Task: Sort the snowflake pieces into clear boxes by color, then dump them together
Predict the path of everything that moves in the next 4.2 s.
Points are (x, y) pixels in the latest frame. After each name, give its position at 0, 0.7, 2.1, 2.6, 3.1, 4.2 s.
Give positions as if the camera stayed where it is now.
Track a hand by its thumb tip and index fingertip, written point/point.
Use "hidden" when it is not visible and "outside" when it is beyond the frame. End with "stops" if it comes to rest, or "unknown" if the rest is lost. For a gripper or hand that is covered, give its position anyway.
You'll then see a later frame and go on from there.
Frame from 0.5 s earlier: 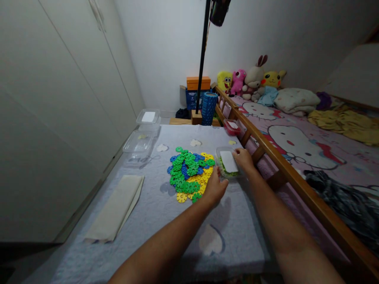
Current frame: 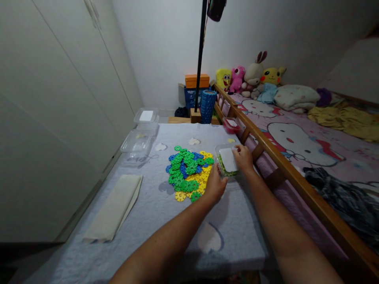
clear plastic box: (227, 163) (227, 163) (225, 163) (216, 151) (172, 158) (195, 157)
clear lid with white label: (228, 159) (230, 157) (243, 160) (243, 160) (228, 165) (221, 167)
bunch of olive green snowflake pieces: (224, 166) (226, 166) (225, 162) (216, 153) (172, 160) (194, 157)
left hand: (229, 179)/(223, 163) (230, 179)/(219, 158) (228, 168)/(218, 163) (210, 162)/(206, 163) (163, 162)/(160, 162) (191, 169)/(191, 172)
right hand: (234, 150)/(234, 147) (240, 149)/(239, 145) (248, 162)/(247, 161) (246, 163)/(246, 162) (236, 164)/(237, 163) (226, 166)/(227, 165)

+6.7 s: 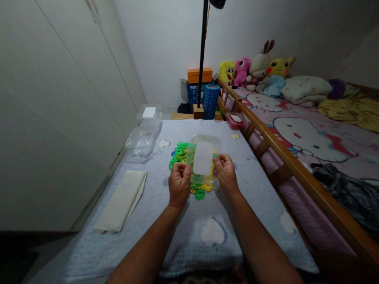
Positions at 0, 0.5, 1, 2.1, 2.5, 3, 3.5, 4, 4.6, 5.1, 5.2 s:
clear plastic box: (203, 159) (191, 156) (190, 157) (189, 158) (148, 134) (142, 135) (137, 135) stops
clear lid with white label: (203, 158) (191, 154) (190, 155) (189, 155) (148, 132) (141, 130) (136, 129) stops
left hand: (189, 165)/(187, 169) (177, 161)/(175, 166) (177, 162)/(175, 168) (178, 162)/(174, 169) (133, 139)/(130, 144) unknown
right hand: (213, 158)/(216, 159) (199, 169)/(203, 163) (200, 167)/(201, 155) (200, 168)/(201, 155) (208, 167)/(212, 156) (208, 168)/(210, 159) (208, 169)/(209, 160) (217, 156)/(215, 153) (230, 136)/(231, 130) (233, 131)/(230, 128) (233, 131)/(230, 129)

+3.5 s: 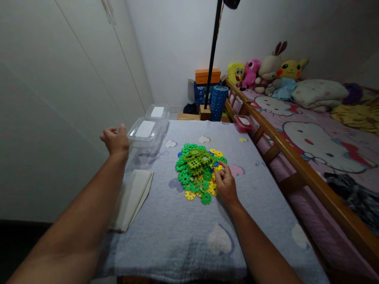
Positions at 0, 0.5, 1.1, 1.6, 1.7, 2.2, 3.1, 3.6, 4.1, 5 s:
clear plastic box: (243, 124) (243, 124) (243, 124) (242, 124) (241, 124) (235, 146) (239, 168) (239, 170) (237, 172) (239, 176)
clear lid with torn white label: (244, 121) (244, 121) (244, 121) (243, 121) (242, 121) (236, 141) (239, 164) (239, 165) (237, 168) (239, 170)
bunch of red snowflake pieces: (242, 125) (242, 125) (242, 125) (241, 125) (240, 125) (234, 147) (238, 169) (238, 171) (237, 173) (239, 177)
left hand: (124, 126)/(117, 131) (184, 152)/(183, 152) (188, 155)/(187, 153) (188, 156)/(187, 154) (188, 156)/(187, 154) (188, 156)/(187, 154) (211, 170)/(211, 163) (238, 186)/(229, 165) unknown
right hand: (216, 173)/(217, 163) (226, 160)/(223, 157) (238, 139)/(239, 133) (241, 134)/(237, 131) (241, 135)/(238, 132) (233, 164)/(229, 157) (242, 153)/(245, 151) (241, 153)/(242, 151) (244, 157)/(243, 154) (247, 165)/(249, 155)

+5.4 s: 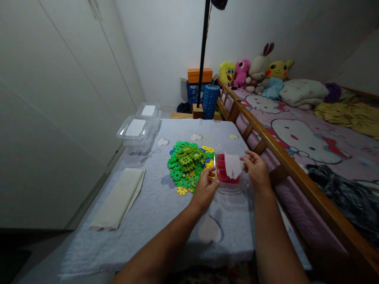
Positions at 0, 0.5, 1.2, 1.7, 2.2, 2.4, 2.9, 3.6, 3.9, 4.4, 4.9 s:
clear plastic box: (228, 171) (228, 172) (198, 161) (164, 166) (169, 163) (173, 163) (178, 158) (194, 154) (188, 153) (176, 138) (196, 166)
clear lid with torn white label: (232, 166) (234, 167) (240, 162) (233, 165) (228, 170) (229, 170) (229, 171) (232, 172) (235, 168) (231, 166) (206, 165)
bunch of red snowflake pieces: (227, 171) (228, 171) (199, 162) (163, 166) (172, 163) (178, 163) (185, 162) (193, 156) (192, 158) (170, 163) (170, 163)
left hand: (218, 181)/(217, 171) (223, 171)/(217, 176) (189, 165)/(180, 174) (156, 169)/(148, 179) (169, 168)/(164, 176) (173, 167)/(169, 175) (179, 163)/(176, 168) (193, 168)/(190, 172) (186, 164)/(183, 170) (173, 154)/(168, 164) (186, 169)/(182, 180)
right hand: (242, 158)/(244, 152) (243, 163)/(243, 161) (248, 161)/(246, 161) (243, 162)/(243, 161) (239, 163)/(238, 161) (240, 164)/(240, 163) (240, 165)/(239, 164) (243, 164)/(243, 163) (245, 163)/(247, 162) (241, 161)/(243, 160) (218, 155)/(219, 154)

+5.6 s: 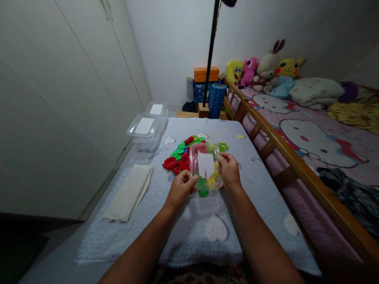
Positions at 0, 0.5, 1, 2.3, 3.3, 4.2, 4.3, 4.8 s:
clear plastic box: (204, 167) (198, 161) (197, 159) (186, 126) (182, 127) (175, 123) stops
clear lid with torn white label: (206, 165) (198, 159) (197, 157) (185, 122) (181, 123) (175, 120) stops
left hand: (201, 175)/(191, 182) (191, 169)/(185, 178) (191, 167)/(185, 177) (171, 153)/(172, 154) (173, 153)/(173, 154) (173, 155)/(174, 154) stops
right hand: (217, 156)/(219, 155) (213, 167)/(216, 165) (211, 167)/(213, 162) (192, 129)/(196, 124) (187, 130)/(192, 125) (180, 128)/(184, 123) (180, 128)/(184, 123) (190, 128)/(192, 124)

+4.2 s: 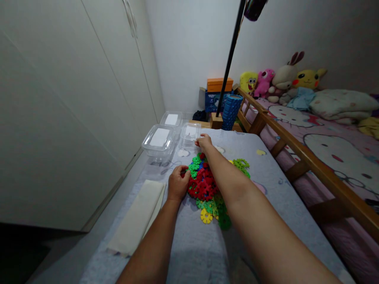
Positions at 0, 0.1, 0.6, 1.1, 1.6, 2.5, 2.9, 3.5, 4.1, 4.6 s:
bunch of olive green snowflake pieces: (240, 167) (240, 167) (240, 167) (240, 167) (242, 168) (234, 177) (237, 174) (221, 170) (220, 181) (224, 182)
bunch of red snowflake pieces: (203, 183) (203, 183) (203, 183) (215, 188) (227, 199) (234, 208) (243, 204) (218, 197) (207, 213) (209, 222)
pile of green, yellow and blue snowflake pieces: (211, 196) (211, 196) (211, 196) (217, 192) (219, 191) (219, 188) (223, 189) (217, 192) (217, 191) (220, 194)
left hand: (189, 171)/(189, 170) (189, 171)/(189, 170) (191, 172)/(191, 169) (202, 180)/(199, 171) (209, 185)/(206, 174) (221, 222)/(216, 182) (228, 200)/(221, 169) (197, 183)/(197, 168) (208, 179)/(199, 163) (222, 189)/(221, 163)
right hand: (195, 140)/(200, 134) (195, 140)/(200, 134) (206, 140)/(209, 137) (210, 167)/(212, 164) (229, 171)/(229, 165) (229, 189)/(237, 170) (235, 184)/(238, 171) (214, 176)/(215, 167) (230, 166)/(231, 161) (227, 171)/(228, 162)

